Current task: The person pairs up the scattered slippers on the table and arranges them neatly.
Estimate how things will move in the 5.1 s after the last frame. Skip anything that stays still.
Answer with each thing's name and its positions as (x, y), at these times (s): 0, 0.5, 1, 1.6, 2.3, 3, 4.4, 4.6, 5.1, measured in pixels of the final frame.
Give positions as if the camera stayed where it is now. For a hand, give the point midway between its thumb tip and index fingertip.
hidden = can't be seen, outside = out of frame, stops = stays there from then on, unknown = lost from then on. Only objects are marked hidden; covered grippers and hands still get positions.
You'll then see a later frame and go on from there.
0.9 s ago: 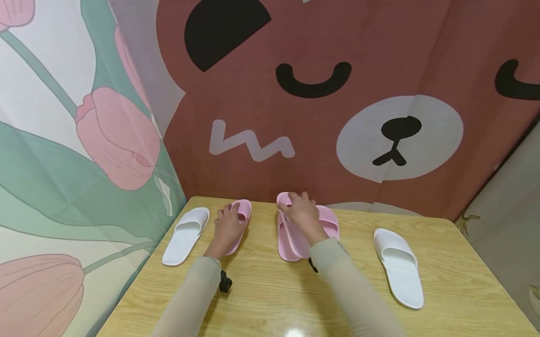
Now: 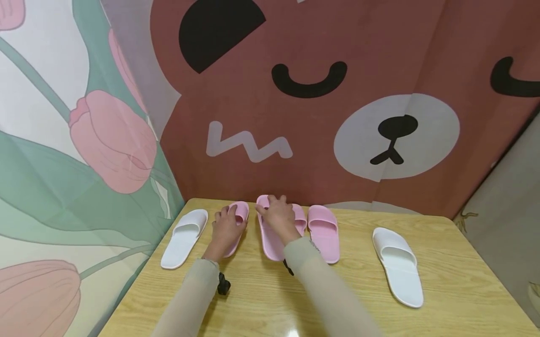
pink slipper: (271, 228) (267, 228) (264, 232) (262, 234) stops
right hand: (264, 201) (262, 204) (260, 207) (258, 210) (255, 214) (253, 218) (254, 218) (254, 217) (256, 213)

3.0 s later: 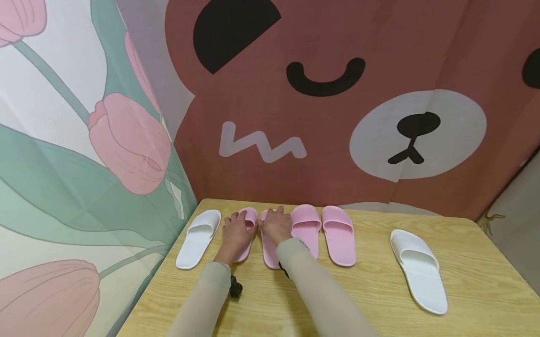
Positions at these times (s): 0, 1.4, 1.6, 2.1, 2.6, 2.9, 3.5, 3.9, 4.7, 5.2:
left hand: (253, 218) (254, 218) (253, 218) (251, 214) (248, 214) (243, 216) (236, 215) (229, 217) (218, 219) (217, 220)
right hand: (267, 219) (267, 219) (268, 218) (270, 214) (277, 211) (284, 208) (294, 207) (304, 207) (320, 205) (330, 203)

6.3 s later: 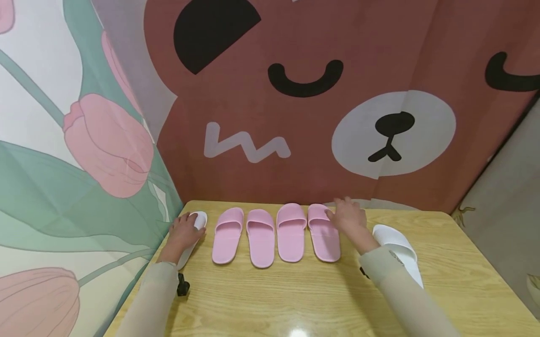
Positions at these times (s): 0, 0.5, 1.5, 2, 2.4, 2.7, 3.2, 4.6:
right hand: (334, 206) (351, 209) (372, 220) (380, 226) (383, 229) (385, 231) (385, 232) (384, 238)

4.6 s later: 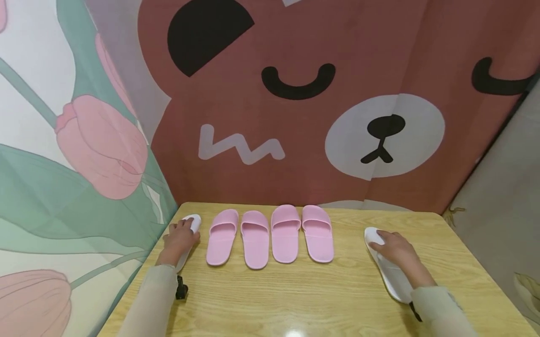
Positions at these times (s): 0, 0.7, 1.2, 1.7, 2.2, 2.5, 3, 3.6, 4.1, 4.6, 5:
white slipper: (182, 243) (183, 243) (183, 244) (183, 244) (185, 244) (188, 245) (193, 244) (200, 242) (211, 241) (224, 239) (230, 239)
white slipper: (389, 266) (387, 265) (389, 265) (392, 261) (395, 257) (397, 254) (398, 251) (398, 249) (397, 247) (395, 244) (394, 244)
left hand: (197, 226) (196, 225) (195, 225) (193, 223) (195, 222) (197, 221) (203, 220) (209, 218) (222, 216) (233, 214) (240, 214)

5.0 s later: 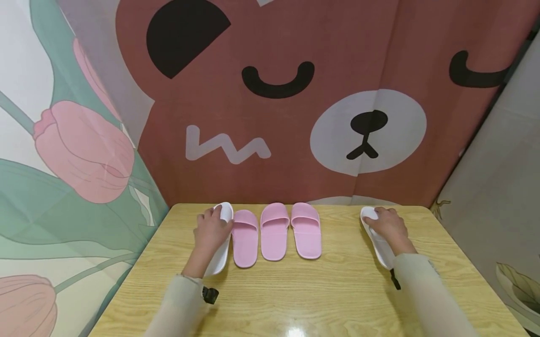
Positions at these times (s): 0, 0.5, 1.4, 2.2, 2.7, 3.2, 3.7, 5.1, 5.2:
white slipper: (218, 239) (227, 237) (243, 236) (257, 235) (270, 233) (282, 233) (290, 233) (316, 234) (318, 234)
left hand: (228, 213) (238, 211) (253, 211) (269, 210) (280, 209) (293, 209) (301, 209) (328, 211) (330, 212)

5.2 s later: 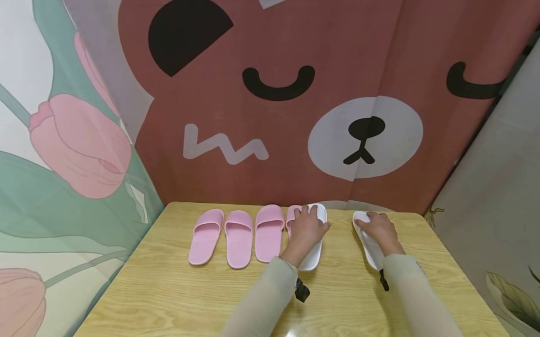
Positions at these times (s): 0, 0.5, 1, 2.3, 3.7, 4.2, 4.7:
white slipper: (313, 237) (321, 239) (328, 240) (336, 244) stops
left hand: (325, 215) (335, 217) (342, 218) (347, 224) (350, 227) (348, 226) (346, 225)

